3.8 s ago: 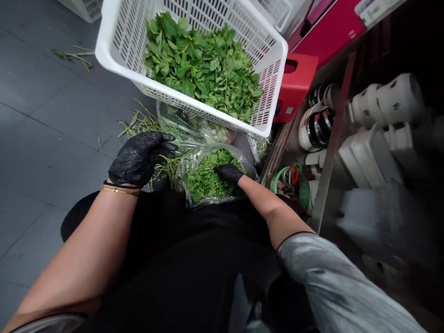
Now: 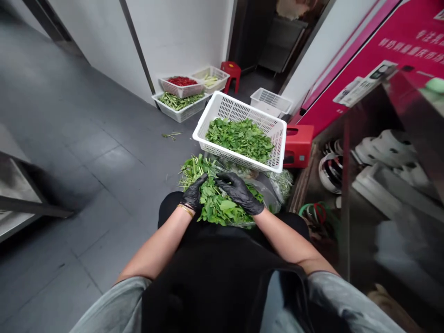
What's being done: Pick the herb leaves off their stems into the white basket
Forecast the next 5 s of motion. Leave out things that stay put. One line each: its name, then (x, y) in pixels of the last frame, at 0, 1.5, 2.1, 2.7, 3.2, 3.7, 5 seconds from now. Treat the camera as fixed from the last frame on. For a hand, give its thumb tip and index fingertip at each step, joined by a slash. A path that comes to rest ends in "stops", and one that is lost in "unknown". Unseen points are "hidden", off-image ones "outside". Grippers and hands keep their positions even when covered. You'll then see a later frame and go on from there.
bunch of leafy green herb stems: (214, 196) (196, 200) (211, 194) (210, 196) (210, 191) hidden (219, 200)
left hand: (207, 174)/(212, 173) (198, 189)/(196, 193) (215, 188)/(214, 184) (215, 192)/(216, 185) (212, 198)/(211, 187) unknown
right hand: (217, 184)/(215, 177) (238, 163)/(235, 169) (226, 165)/(223, 170) (235, 171)/(235, 174) (215, 190)/(213, 188) (241, 148)/(238, 148) (227, 168)/(222, 169)

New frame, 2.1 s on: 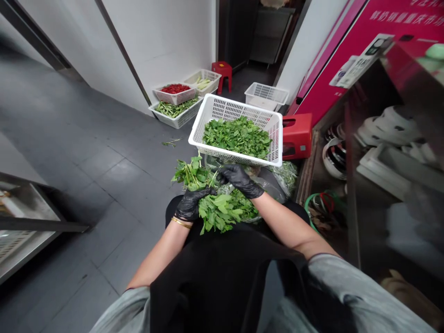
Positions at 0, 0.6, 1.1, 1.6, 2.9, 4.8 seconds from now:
bunch of leafy green herb stems: (208, 196) (208, 199) (209, 193) hidden (216, 201) (201, 193)
left hand: (211, 191)/(210, 186) (212, 194)/(213, 187) (211, 200)/(209, 190) unknown
right hand: (219, 167)/(218, 172) (228, 172)/(230, 174) (212, 192)/(211, 190) (233, 147)/(232, 148) (219, 169)/(216, 170) (214, 184)/(214, 188)

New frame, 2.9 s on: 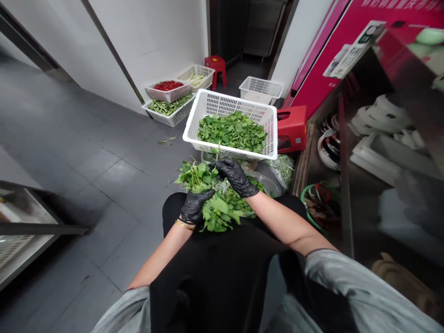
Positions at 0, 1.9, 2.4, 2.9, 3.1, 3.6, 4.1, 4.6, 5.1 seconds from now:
bunch of leafy green herb stems: (210, 196) (196, 189) (198, 190) (192, 188) (193, 193) (195, 195) (186, 198) (193, 191) (199, 185)
left hand: (216, 192)/(213, 185) (203, 184)/(200, 180) (203, 182)/(201, 183) (196, 178)/(195, 176) (197, 185)/(198, 180) (200, 188)/(198, 182) (191, 188)/(191, 188) (198, 181)/(197, 179) (199, 178)/(199, 177)
right hand: (212, 164)/(210, 166) (208, 179)/(209, 183) (213, 184)/(215, 190) unknown

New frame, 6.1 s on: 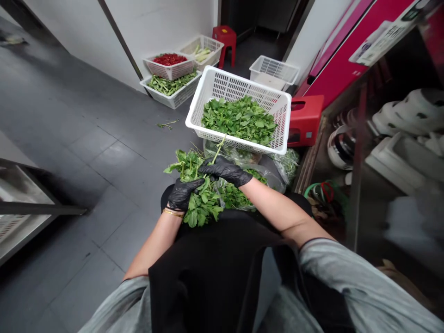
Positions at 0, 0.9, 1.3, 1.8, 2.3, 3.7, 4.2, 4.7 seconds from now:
bunch of leafy green herb stems: (196, 187) (197, 187) (197, 187) (200, 187) (194, 186) (197, 190) (205, 191) (196, 187)
right hand: (201, 165)/(202, 165) (224, 162)/(223, 160) (207, 174)/(206, 173) (217, 177)/(216, 183) (203, 169)/(212, 175) (234, 144)/(231, 153) (211, 165)/(211, 169) (210, 197)/(212, 198)

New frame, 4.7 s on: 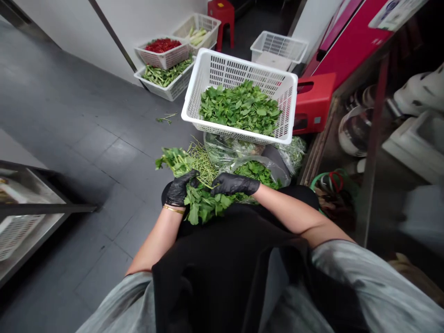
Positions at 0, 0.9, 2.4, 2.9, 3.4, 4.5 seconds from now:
bunch of leafy green herb stems: (193, 185) (177, 160) (192, 180) (192, 175) (191, 174) (188, 183)
left hand: (199, 173)/(197, 175) (183, 153)/(182, 151) (195, 171)/(194, 173) (202, 172)/(194, 164) (197, 165)/(193, 162) (184, 175)/(187, 177)

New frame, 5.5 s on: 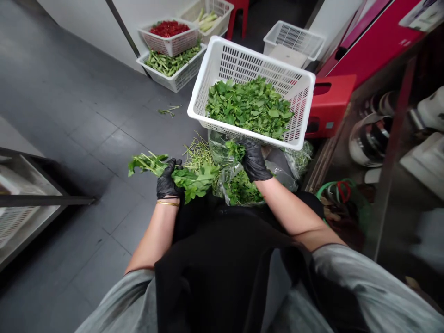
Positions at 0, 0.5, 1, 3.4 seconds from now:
bunch of leafy green herb stems: (173, 173) (193, 181) (200, 187) (196, 193)
left hand: (183, 159)/(181, 159) (198, 173)/(196, 165) (210, 184)/(206, 168) (200, 187)/(197, 187)
right hand: (236, 139)/(227, 145) (194, 158)/(198, 159) (206, 161)/(213, 165) (211, 188)/(208, 181)

